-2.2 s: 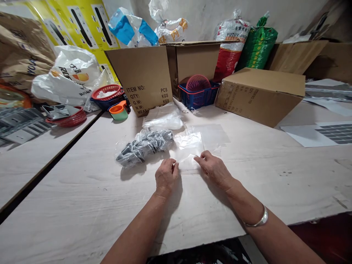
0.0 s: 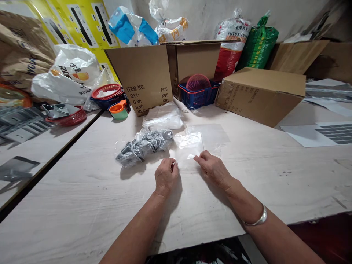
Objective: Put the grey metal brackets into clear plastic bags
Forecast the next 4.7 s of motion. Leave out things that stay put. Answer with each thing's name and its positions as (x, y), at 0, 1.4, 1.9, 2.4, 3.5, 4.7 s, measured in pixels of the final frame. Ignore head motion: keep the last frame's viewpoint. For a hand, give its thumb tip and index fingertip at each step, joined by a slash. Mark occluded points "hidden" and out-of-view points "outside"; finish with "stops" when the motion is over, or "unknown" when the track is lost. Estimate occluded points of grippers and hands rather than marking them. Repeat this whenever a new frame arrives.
grey metal bracket: (17, 169) (17, 169) (12, 173) (35, 162) (181, 169) (193, 163)
clear plastic bag: (188, 151) hidden hidden (185, 151) (188, 146) (196, 152)
left hand: (174, 164)/(176, 163) (29, 172)/outside (20, 180)/outside (25, 168)/(28, 166) (175, 162)/(171, 158) (184, 168)/(182, 164)

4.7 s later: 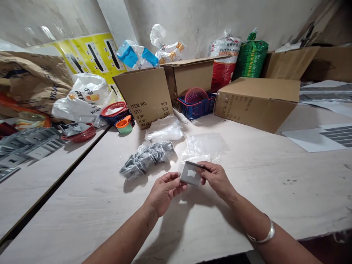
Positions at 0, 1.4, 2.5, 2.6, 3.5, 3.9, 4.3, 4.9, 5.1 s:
grey metal bracket: (191, 174) (183, 178) (189, 190) (189, 188) (188, 180) (185, 178) (184, 183) (179, 155) (175, 148)
clear plastic bag: (194, 163) (185, 176) (189, 189) (189, 188) (187, 179) (184, 177) (184, 182) (178, 153) (174, 147)
left hand: (182, 179)/(181, 175) (175, 174)/(174, 181) (173, 180)/(171, 183) (171, 177)/(170, 181) (185, 193)/(188, 192) (186, 190)/(189, 188) (185, 189)/(186, 184) (162, 153)/(160, 147) (162, 144)/(161, 141)
right hand: (198, 169)/(194, 167) (200, 181)/(193, 180) (204, 176)/(199, 175) (204, 176)/(197, 176) (194, 193)/(188, 190) (190, 186)/(188, 187) (191, 177)/(185, 174) (184, 155)/(183, 154) (177, 150)/(177, 147)

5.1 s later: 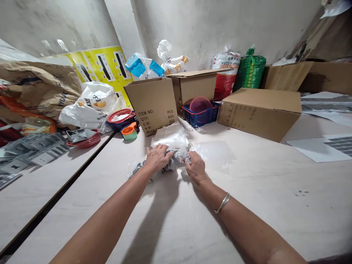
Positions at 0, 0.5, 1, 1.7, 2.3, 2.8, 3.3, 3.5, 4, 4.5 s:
grey metal bracket: (184, 156) (176, 159) (180, 155) stops
clear plastic bag: (184, 155) (176, 159) (182, 156) stops
clear plastic bag: hidden hidden (207, 153) (206, 155) (208, 156) (209, 184) (208, 175) (208, 170) (209, 179) (201, 178)
left hand: (171, 151)/(169, 148) (172, 151)/(172, 149) (173, 154)/(170, 149) (205, 169)/(205, 173) (206, 171)/(205, 174) (202, 170)/(204, 171) (206, 175)/(203, 175) (217, 184)/(210, 181) (196, 179)/(197, 183) (197, 174)/(191, 178)
right hand: (186, 158)/(185, 155) (172, 172)/(173, 158) (183, 171)/(182, 159) (213, 162)/(213, 164) (220, 154)/(219, 155) (203, 172)/(197, 173) (209, 160)/(207, 161) (214, 156)/(211, 158) (209, 165)/(208, 165) (214, 177)/(210, 179)

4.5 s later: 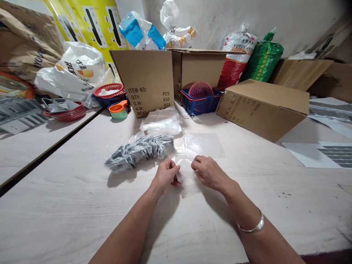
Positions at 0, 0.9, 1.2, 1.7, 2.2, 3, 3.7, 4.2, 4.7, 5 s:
clear plastic bag: (186, 170) (187, 162) (185, 161) (186, 162) (186, 157) stops
left hand: (182, 165)/(176, 168) (190, 168)/(182, 162) (182, 169)/(180, 163) (175, 164)/(177, 167) (177, 164)/(179, 165) (175, 164)/(177, 160) (175, 163)/(176, 162) (172, 165)/(175, 160) (176, 164)/(175, 166) (174, 165)/(175, 167)
right hand: (200, 170)/(196, 171) (200, 166)/(197, 167) (197, 165)/(195, 168) (199, 167)/(190, 171) (199, 163)/(190, 162) (198, 164)/(194, 166) (199, 170)/(191, 166) (201, 167)/(191, 166) stops

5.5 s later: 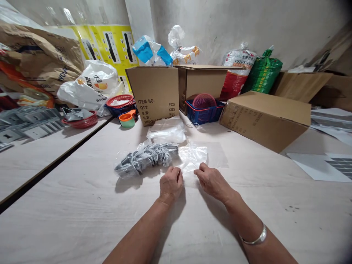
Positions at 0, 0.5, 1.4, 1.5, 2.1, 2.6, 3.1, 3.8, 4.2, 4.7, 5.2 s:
right hand: (204, 176)/(198, 177) (203, 176)/(198, 177) (202, 176)/(198, 179) (202, 177)/(197, 179) (202, 177)/(197, 180) (202, 177)/(197, 180) (202, 176)/(196, 177) (204, 173)/(197, 172) (206, 171)/(198, 168) (204, 174)/(207, 180) (205, 174)/(202, 173)

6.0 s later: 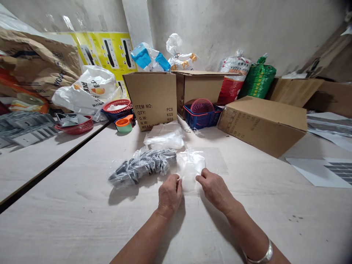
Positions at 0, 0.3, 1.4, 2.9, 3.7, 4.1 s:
right hand: (207, 180)/(201, 183) (208, 182)/(202, 184) (210, 184)/(204, 186) (210, 185)/(205, 188) (206, 185)/(202, 188) (208, 186)/(202, 190)

